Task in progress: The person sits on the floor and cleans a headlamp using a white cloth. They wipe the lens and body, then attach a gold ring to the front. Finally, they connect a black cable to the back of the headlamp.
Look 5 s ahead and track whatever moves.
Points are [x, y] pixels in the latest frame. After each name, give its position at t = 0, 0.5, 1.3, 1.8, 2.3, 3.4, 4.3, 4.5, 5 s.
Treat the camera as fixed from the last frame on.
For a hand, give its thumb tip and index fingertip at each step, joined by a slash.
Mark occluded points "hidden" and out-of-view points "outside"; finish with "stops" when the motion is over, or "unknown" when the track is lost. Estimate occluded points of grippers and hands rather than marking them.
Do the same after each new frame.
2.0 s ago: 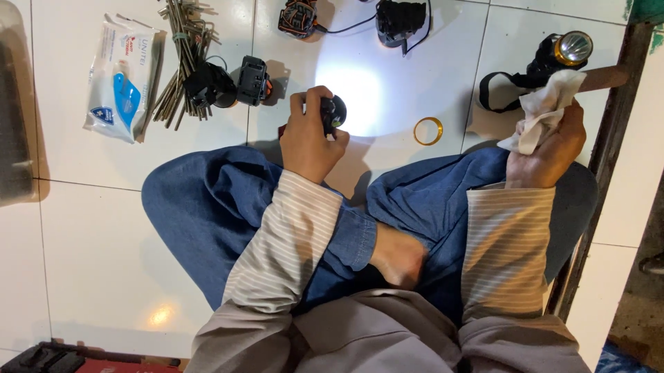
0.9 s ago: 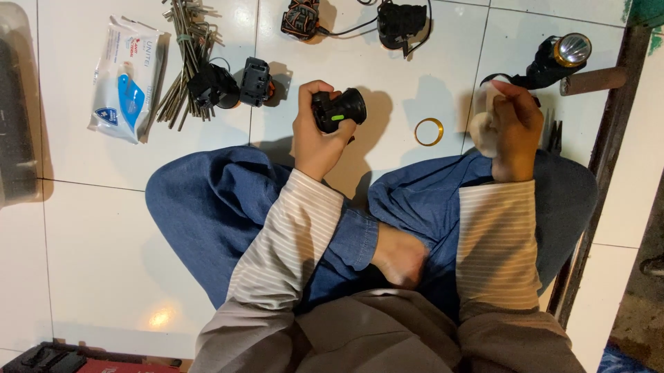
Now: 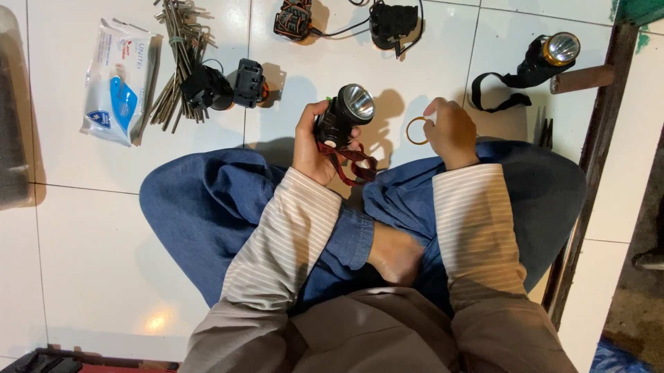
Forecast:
black headlamp with green button and red strap: [343, 116] [356, 100] [367, 137] [367, 120] stops
white cloth wipe: [434, 126] [428, 134] [424, 131] [405, 114] [395, 118] [378, 159] [387, 130] [386, 135] [386, 145]
gold ring: [419, 131] [421, 111] [438, 112] [382, 144] [371, 134] [375, 118] [375, 117] [375, 126] [376, 131]
left hand: [330, 100]/[349, 108] [353, 104]/[344, 98] [347, 157]/[351, 131] [380, 136]/[379, 122] [372, 128]/[361, 123] [362, 127]/[354, 123] [362, 122]/[361, 108] [362, 119]/[368, 113] [375, 121]/[370, 119]
right hand: [431, 121]/[429, 116] [431, 98]/[429, 96] [437, 99]/[432, 93] [391, 123]/[387, 118] [384, 125]/[384, 124] [388, 124]/[388, 118] [405, 112]/[393, 107] [389, 122]/[388, 104] [394, 133]/[399, 118]

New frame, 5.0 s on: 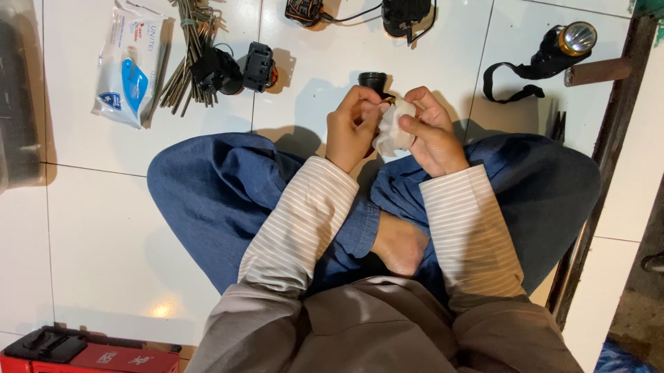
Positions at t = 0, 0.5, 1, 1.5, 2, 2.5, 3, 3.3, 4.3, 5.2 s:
black headlamp with green button and red strap: [372, 85] [372, 85] [372, 85] [372, 85] [372, 85] [372, 85] [371, 102] [375, 103] [392, 36] [397, 80]
white cloth wipe: [393, 131] [392, 141] [394, 138] [402, 145] [400, 128] [403, 111] [390, 113] [395, 116] [419, 114] [424, 131]
gold ring: [383, 114] [388, 109] [388, 109] [390, 113] [393, 101] [338, 81] [332, 65] stops
left hand: [383, 106]/[377, 104] [386, 120]/[383, 112] [388, 125]/[388, 124] [386, 113]/[388, 109] [388, 114]/[394, 111] [332, 88]/[329, 102] [372, 99]/[349, 95] [382, 99]/[364, 106] [374, 110]/[375, 90] [405, 158]/[386, 110]
right hand: [401, 118]/[407, 103] [381, 130]/[394, 114] [384, 142]/[401, 119] [391, 134]/[400, 117] [407, 115]/[412, 105] [396, 106]/[395, 90] [379, 123]/[387, 102] [376, 126]/[387, 101] [415, 135]/[423, 94] [435, 140]/[438, 135]

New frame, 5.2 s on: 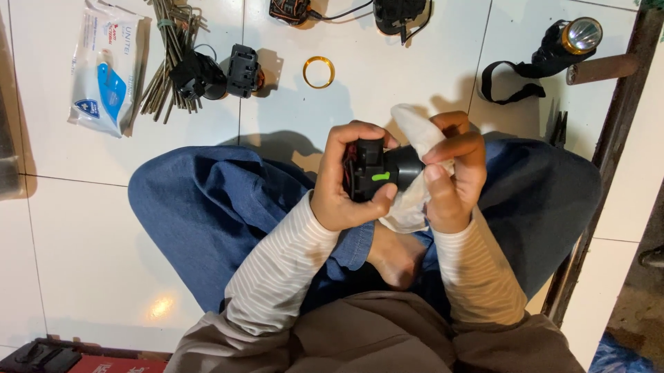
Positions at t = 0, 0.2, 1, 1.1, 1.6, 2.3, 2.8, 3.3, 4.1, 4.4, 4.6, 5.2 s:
black headlamp with green button and red strap: [380, 170] [384, 176] [369, 146] [364, 141] [367, 155] [369, 157] [377, 170] [371, 165] [404, 196] [382, 151] [376, 147] [367, 137]
white cloth wipe: [418, 155] [417, 159] [417, 135] [421, 130] [457, 108] [429, 144] [407, 131] [415, 137] [402, 148] [424, 113] [415, 112] [410, 121]
left hand: [398, 186]/[377, 134] [404, 198]/[381, 152] [376, 167]/[350, 117] [366, 161]/[347, 112] [354, 159]/[375, 112] [403, 175]/[377, 128] [402, 188]/[396, 174] [398, 173]/[372, 150] [414, 220]/[394, 205] [380, 149]/[369, 128] [363, 129]/[379, 134] [376, 138]/[348, 122]
right hand: [431, 167]/[434, 159] [431, 150]/[438, 152] [412, 181]/[422, 141] [421, 163]/[425, 148] [455, 113]/[483, 101] [415, 175]/[436, 143] [408, 139]/[404, 135] [413, 146]/[410, 134] [415, 163]/[407, 143] [421, 128]/[420, 112] [411, 120]/[404, 108] [408, 133]/[402, 124]

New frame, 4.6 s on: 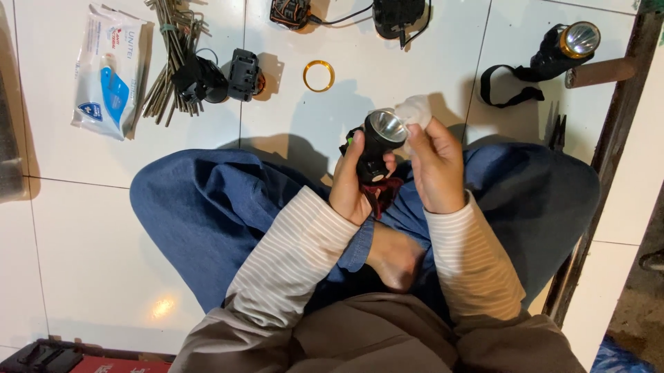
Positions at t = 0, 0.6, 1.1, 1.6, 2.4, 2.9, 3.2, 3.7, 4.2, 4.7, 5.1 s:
black headlamp with green button and red strap: [375, 147] [366, 136] [374, 138] [381, 140] [374, 120] [375, 129] [403, 149] [395, 129] [376, 123] [372, 129] [383, 131]
white cloth wipe: [414, 113] [410, 123] [416, 123] [420, 124] [415, 140] [420, 125] [431, 132] [429, 159] [459, 111] [425, 130] [426, 138]
left hand: [363, 130]/[379, 136] [376, 139]/[348, 124] [381, 138]/[358, 124] [407, 143]/[371, 132] [379, 132]/[375, 126] [395, 137]/[369, 102] [417, 166]/[403, 118] [406, 152]/[387, 102] [385, 126]/[368, 118] [379, 118]/[371, 123] [406, 144]/[375, 117]
right hand: [410, 121]/[403, 109] [407, 134]/[402, 125] [413, 124]/[407, 110] [418, 125]/[408, 114] [419, 136]/[418, 132] [413, 134]/[407, 134] [431, 125]/[420, 132] [429, 124]/[412, 131] [462, 109]/[455, 93] [402, 122]/[416, 125] [431, 107]/[441, 131]

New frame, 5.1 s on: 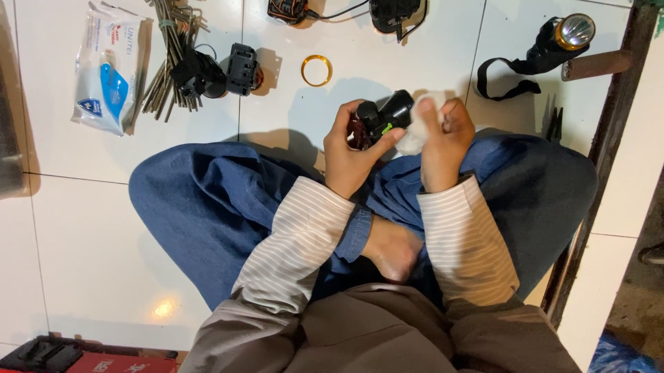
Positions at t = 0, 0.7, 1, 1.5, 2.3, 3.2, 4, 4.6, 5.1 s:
black headlamp with green button and red strap: [378, 121] [343, 141] [342, 142] [358, 151] [369, 158] [379, 168] [375, 158] [370, 151] [369, 149]
white cloth wipe: [419, 124] [408, 92] stops
gold ring: [316, 69] [316, 69] [326, 79] [379, 147] [393, 165] [400, 170] [402, 150] [401, 148] [397, 146]
left hand: [400, 134]/[369, 108] [315, 134]/[327, 105] [315, 139]/[348, 112] [359, 140]/[364, 120] [382, 172]/[378, 145] [382, 160]/[396, 155] [408, 175]/[367, 144] [408, 164]/[372, 138] [400, 164]/[368, 137]
right hand: [425, 98]/[436, 122] [326, 99]/[326, 54] [333, 96]/[311, 61] [372, 175]/[410, 148] [398, 186]/[392, 142] [390, 194]/[401, 144] [409, 123]/[397, 134] [412, 186]/[412, 121] [445, 165]/[451, 82]

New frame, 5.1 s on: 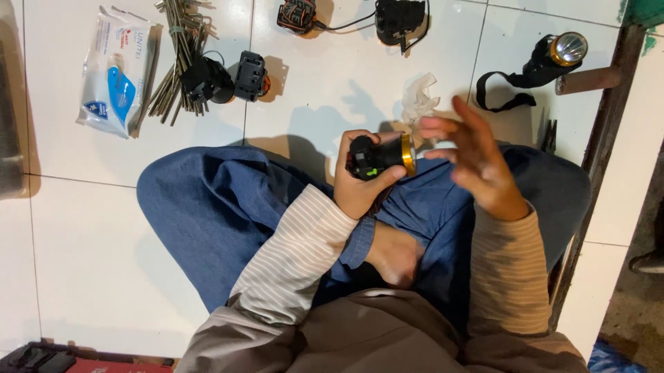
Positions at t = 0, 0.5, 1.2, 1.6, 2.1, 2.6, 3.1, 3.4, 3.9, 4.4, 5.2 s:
black headlamp with green button and red strap: [378, 156] [371, 146] [383, 160] [378, 157] [371, 138] [379, 142] [378, 140] [378, 140] [379, 145] [391, 103] [391, 103]
gold ring: [408, 154] [401, 144] [409, 158] [405, 150] [386, 124] [396, 130] [398, 130] [399, 132] [405, 146] hidden hidden
black headlamp wrapped in black strap: [399, 20] [399, 20] [399, 20] [399, 20] [393, 19] [390, 30] [393, 32] [397, 44] [398, 57] stops
black charging cable: [428, 21] [428, 21] [428, 21] [428, 21] [428, 21] [428, 21] [428, 21] [428, 21] [428, 21] [437, 5] [431, 5]
left hand: [408, 171]/[377, 145] [391, 150]/[372, 138] [393, 137]/[393, 153] [382, 145]/[377, 149] [361, 117]/[380, 122] [371, 119]/[385, 126] [375, 122]/[381, 120] [377, 124]/[380, 123] [389, 136]/[378, 120] [393, 120]/[419, 63] [387, 108]/[407, 66]
right hand: [451, 173]/[457, 95] [403, 170]/[429, 100] [398, 164]/[417, 140] [410, 151]/[405, 136] [389, 41]/outside [374, 37]/[392, 6] [383, 44]/[409, 7] [390, 64]/[397, 14] [408, 60]/outside [422, 64]/[419, 49] [415, 66]/[415, 62]

